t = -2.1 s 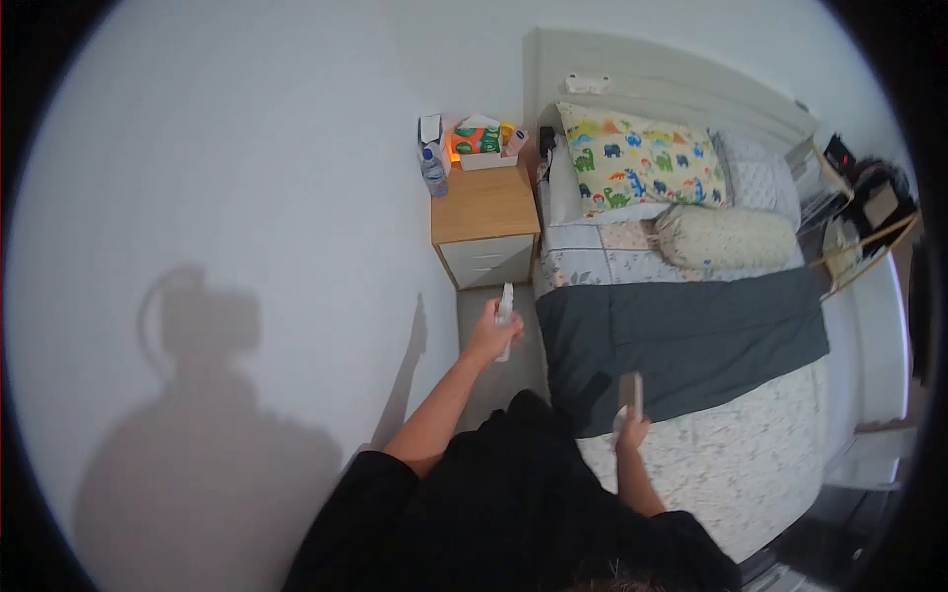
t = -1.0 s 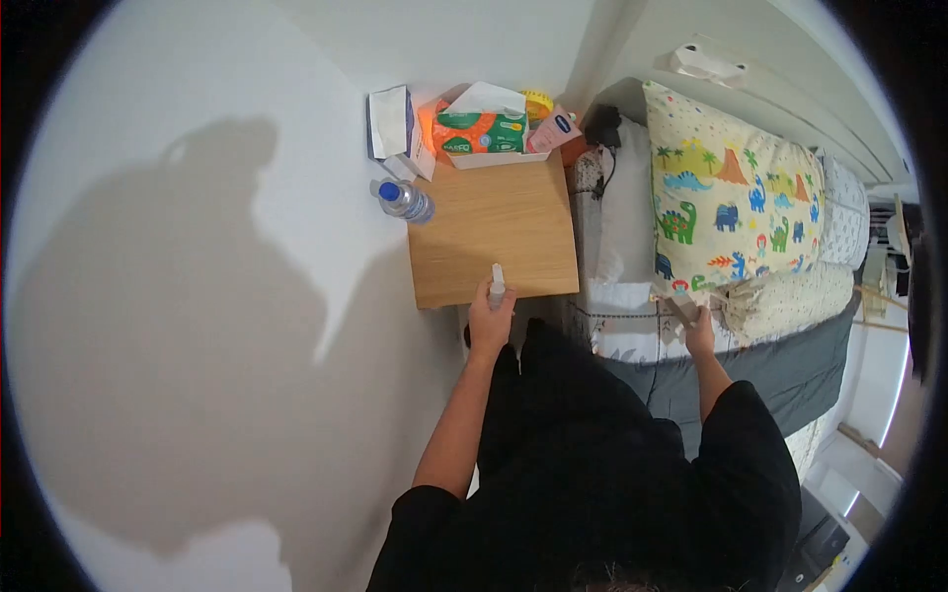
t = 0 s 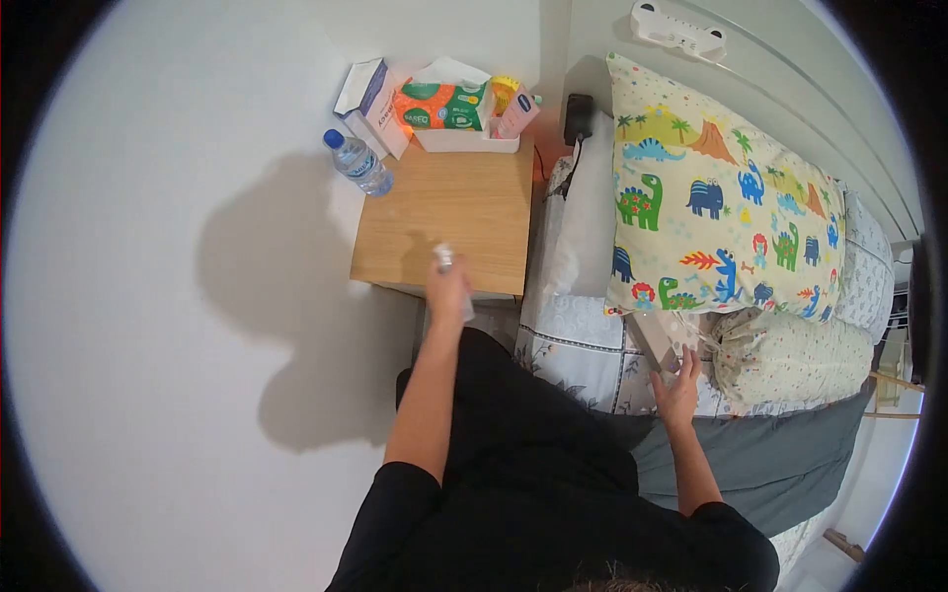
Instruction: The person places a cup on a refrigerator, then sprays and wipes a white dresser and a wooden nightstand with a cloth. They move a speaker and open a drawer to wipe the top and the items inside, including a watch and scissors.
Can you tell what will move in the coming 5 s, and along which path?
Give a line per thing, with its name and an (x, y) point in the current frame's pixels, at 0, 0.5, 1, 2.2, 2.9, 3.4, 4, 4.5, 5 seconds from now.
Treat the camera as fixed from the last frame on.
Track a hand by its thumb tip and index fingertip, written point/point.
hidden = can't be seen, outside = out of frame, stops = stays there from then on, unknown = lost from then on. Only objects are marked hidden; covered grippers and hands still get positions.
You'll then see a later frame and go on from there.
small clear spray bottle: (453, 281) (471, 285) (451, 232) (419, 231) stops
beige rectangular speaker: (653, 342) (632, 353) (617, 346) (518, 309) (489, 329) (498, 266) (533, 214) (533, 215) (523, 205)
white wiping cloth: (654, 380) (657, 383) hidden (567, 306) (578, 149) (572, 156) (563, 167) (575, 177) (564, 173)
black power cable: (567, 173) (567, 173) (567, 173) (567, 173) (575, 161) (566, 178) (571, 173) (567, 161) (573, 146)
left hand: (463, 253)/(460, 260) (484, 267)/(478, 269) (468, 237)/(446, 218) (475, 290)/(451, 267) (505, 357)/(489, 315) (510, 291)/(490, 264) (545, 228)/(533, 205) (542, 225)/(536, 209) (534, 219)/(520, 198)
right hand: (658, 376)/(688, 346) (649, 386)/(661, 358) (637, 365)/(646, 341) (563, 316)/(551, 280) (559, 185)/(560, 184) (546, 172)/(550, 168) (550, 175)/(553, 175) (554, 170)/(553, 166) (563, 179)/(543, 170)

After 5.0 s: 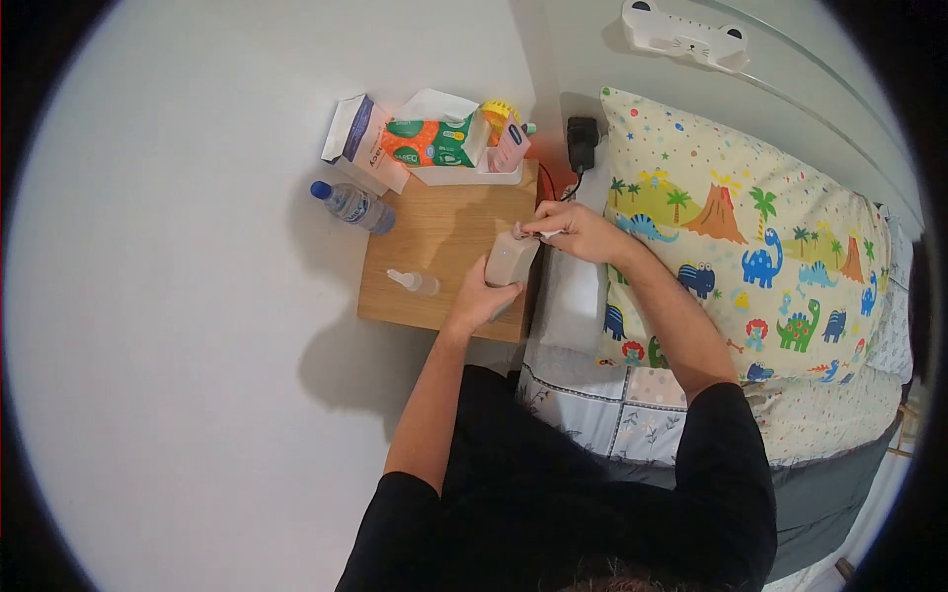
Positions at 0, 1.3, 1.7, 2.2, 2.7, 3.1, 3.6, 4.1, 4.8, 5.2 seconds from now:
beige rectangular speaker: (510, 266) (513, 265) (520, 262) (523, 258) (518, 273) (558, 260) (579, 298) (577, 309) (633, 264) (622, 263)
white wiping cloth: (550, 235) (552, 237) (553, 235) (555, 231) (579, 228) (671, 322) (612, 382) (604, 397) (729, 393) (723, 408)
black power cable: (563, 198) (579, 183) (581, 189) (584, 194) (534, 235) (517, 391) stops
dinosaur print pillow: (736, 244) (736, 244) (736, 244) (736, 244) (736, 244) (736, 244) (736, 244) (736, 244) (780, 241) (758, 272)
left hand: (519, 284)/(509, 255) (510, 289)/(502, 259) (515, 289)/(506, 267) (515, 288)/(506, 267) (529, 277)/(526, 262) (562, 252)/(567, 242) (587, 293)/(586, 283) (572, 301)/(569, 289) (624, 254)/(619, 246) (624, 287)/(607, 253)
right hand: (549, 242)/(526, 234) (553, 243)/(549, 238) (550, 247)/(549, 240) (555, 244)/(548, 234) (583, 200)/(577, 182) (689, 303)/(683, 281) (627, 368)/(630, 356) (603, 380)/(613, 373) (777, 349)/(781, 322) (785, 366)/(770, 334)

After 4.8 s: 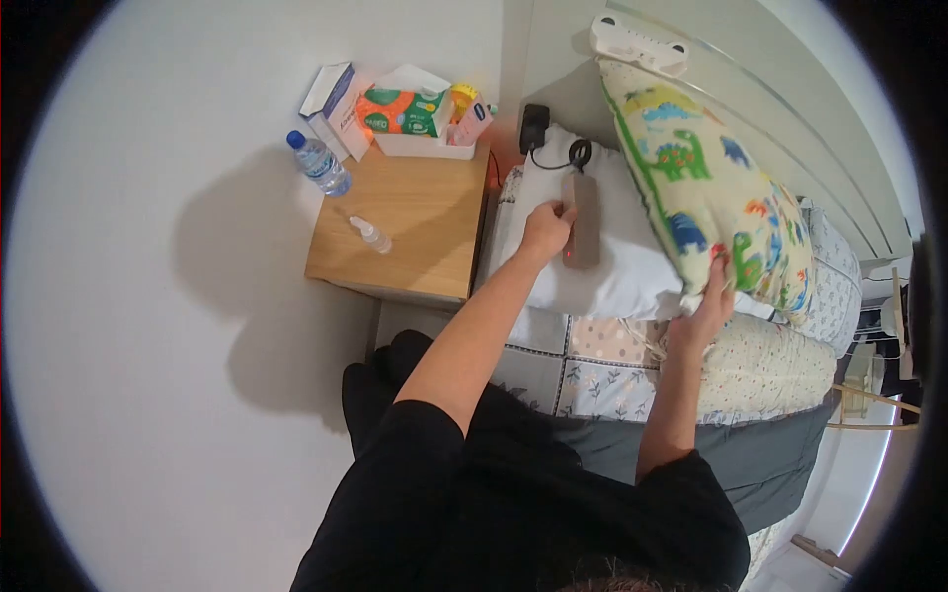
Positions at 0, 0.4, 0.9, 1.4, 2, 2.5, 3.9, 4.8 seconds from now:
small clear spray bottle: (372, 235) (372, 235) (372, 235) (372, 235) (372, 235) (372, 230) (411, 269) (339, 394)
beige rectangular speaker: (582, 221) (572, 219) (580, 208) (581, 191) stops
white wiping cloth: (684, 308) (674, 342) hidden hidden (560, 349) (471, 251) (503, 307) (409, 239)
dinosaur print pillow: (711, 195) (691, 228) (738, 198) (720, 225) stops
left hand: (575, 209)/(568, 207) (575, 238)/(558, 212) (580, 223)/(571, 192) (581, 201)/(575, 176) (477, 243)/(473, 235) (386, 225)/(355, 210) (432, 243)/(414, 252) (337, 362)/(339, 364)
right hand: (721, 261)/(720, 247) (726, 295)/(707, 276) (783, 262)/(775, 245) (752, 286)/(740, 274) (577, 339)/(575, 327) (482, 244)/(482, 241) (514, 295)/(514, 293) (400, 273)/(386, 250)

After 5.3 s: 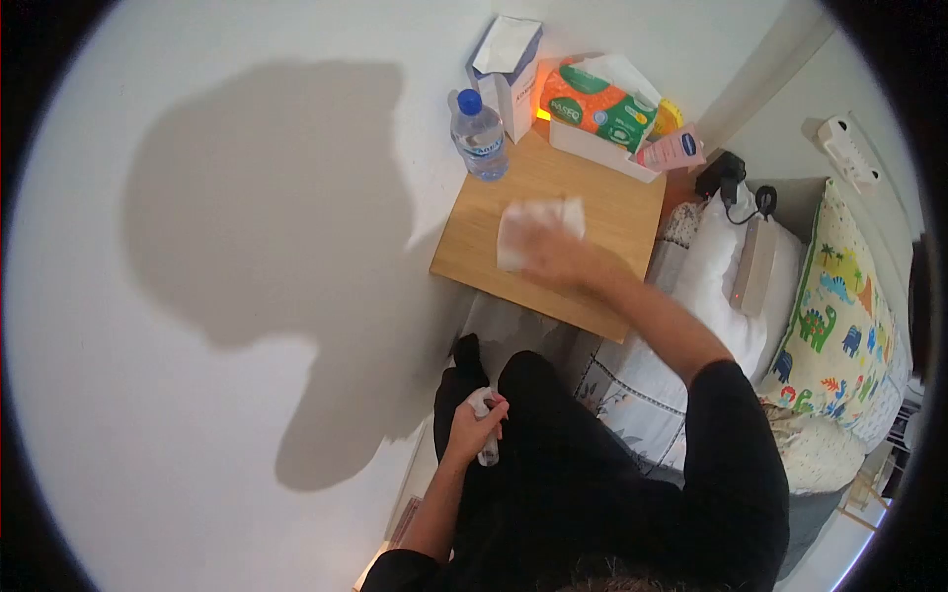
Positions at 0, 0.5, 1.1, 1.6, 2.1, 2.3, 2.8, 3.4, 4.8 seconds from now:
small clear spray bottle: (484, 426) (481, 442) (480, 457) (481, 463) (482, 460) (482, 459) (482, 456) (480, 458) (496, 449)
white wiping cloth: (538, 232) (496, 247) (562, 215) (611, 191) (643, 239) (655, 191) (653, 194) (621, 225) (637, 251)
left hand: (505, 403)/(502, 404) (496, 415)/(495, 416) (477, 421)/(484, 424) (473, 425)/(482, 428) (467, 422)/(480, 425) unknown
right hand: (522, 273)/(506, 234) (478, 290)/(468, 244) unknown

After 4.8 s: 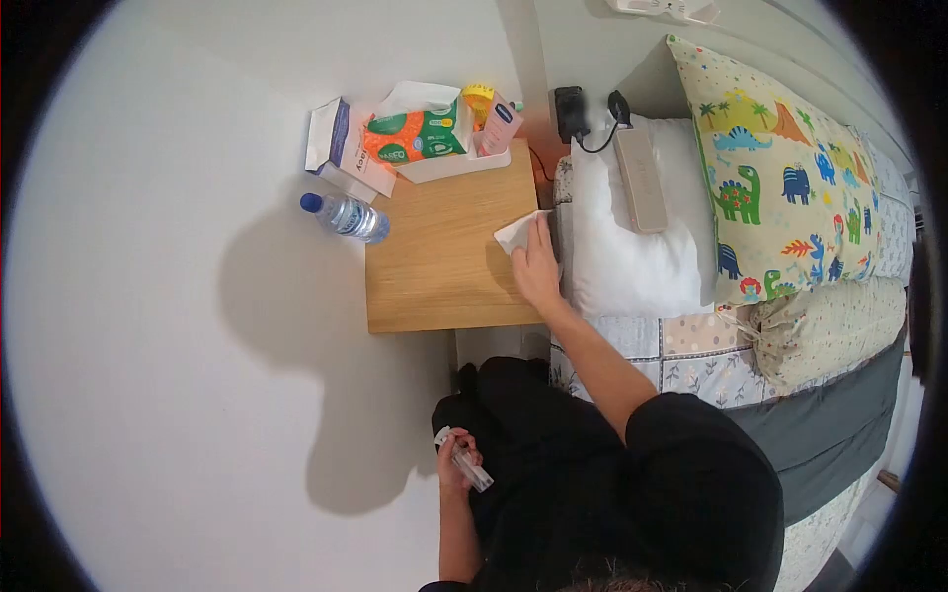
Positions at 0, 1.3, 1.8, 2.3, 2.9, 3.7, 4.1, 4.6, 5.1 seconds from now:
small clear spray bottle: (465, 460) (455, 473) (452, 473) (454, 470) (456, 475) (450, 475) (455, 472) (459, 476) (457, 480)
white wiping cloth: (523, 232) (467, 299) (391, 268) (391, 317) (519, 315) (394, 283) (444, 314) (491, 370) (474, 383)
white-fronted wooden drawer: (440, 345) (440, 345) (440, 345) (440, 345) (440, 345) (440, 345) (440, 345) (455, 349) (454, 358)
left hand: (445, 434)/(460, 432) (434, 450)/(448, 447) (431, 451)/(445, 448) (432, 446)/(446, 444) (433, 452)/(447, 450) (428, 452)/(442, 449) (432, 451)/(447, 447) (438, 452)/(452, 450) (436, 458)/(450, 455)
right hand: (520, 239)/(538, 209) (446, 338)/(437, 286) (372, 317)/(363, 267) (370, 369)/(364, 313) (509, 360)/(499, 311) (379, 328)/(367, 281) (453, 333)/(419, 317) (498, 362)/(483, 347) (484, 375)/(473, 360)

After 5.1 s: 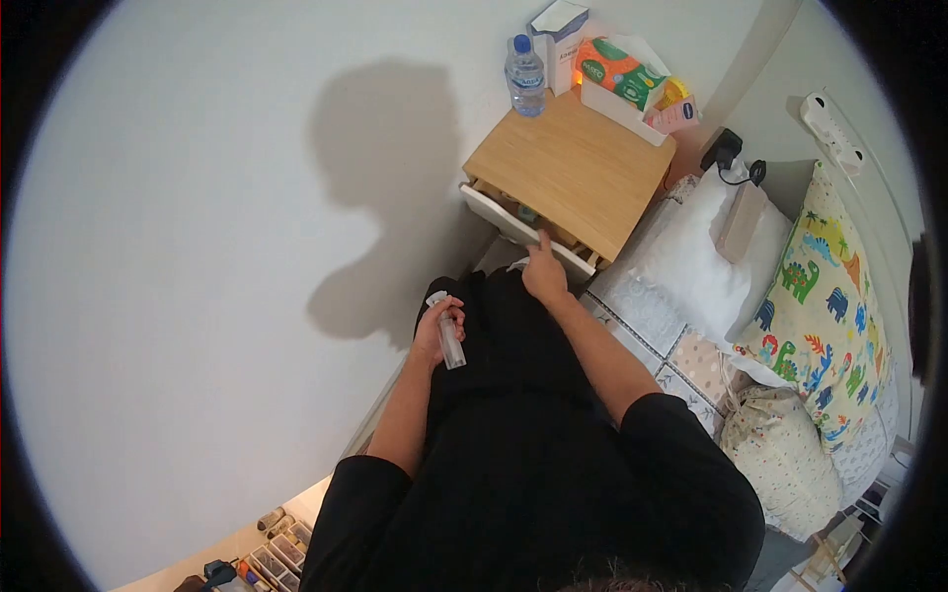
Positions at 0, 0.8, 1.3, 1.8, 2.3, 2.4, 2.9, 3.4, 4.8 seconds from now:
white wiping cloth: (518, 266) (546, 281) (516, 273) (528, 283) (549, 300) (544, 293) (463, 236) (515, 280) (497, 261)
right hand: (533, 265)/(532, 249) (534, 291)/(533, 277) (504, 281)/(504, 265) (514, 288)/(514, 272) (556, 324)/(547, 299) (544, 315)/(535, 290) (442, 247)/(445, 225) (519, 292)/(520, 272) (478, 265)/(482, 246)

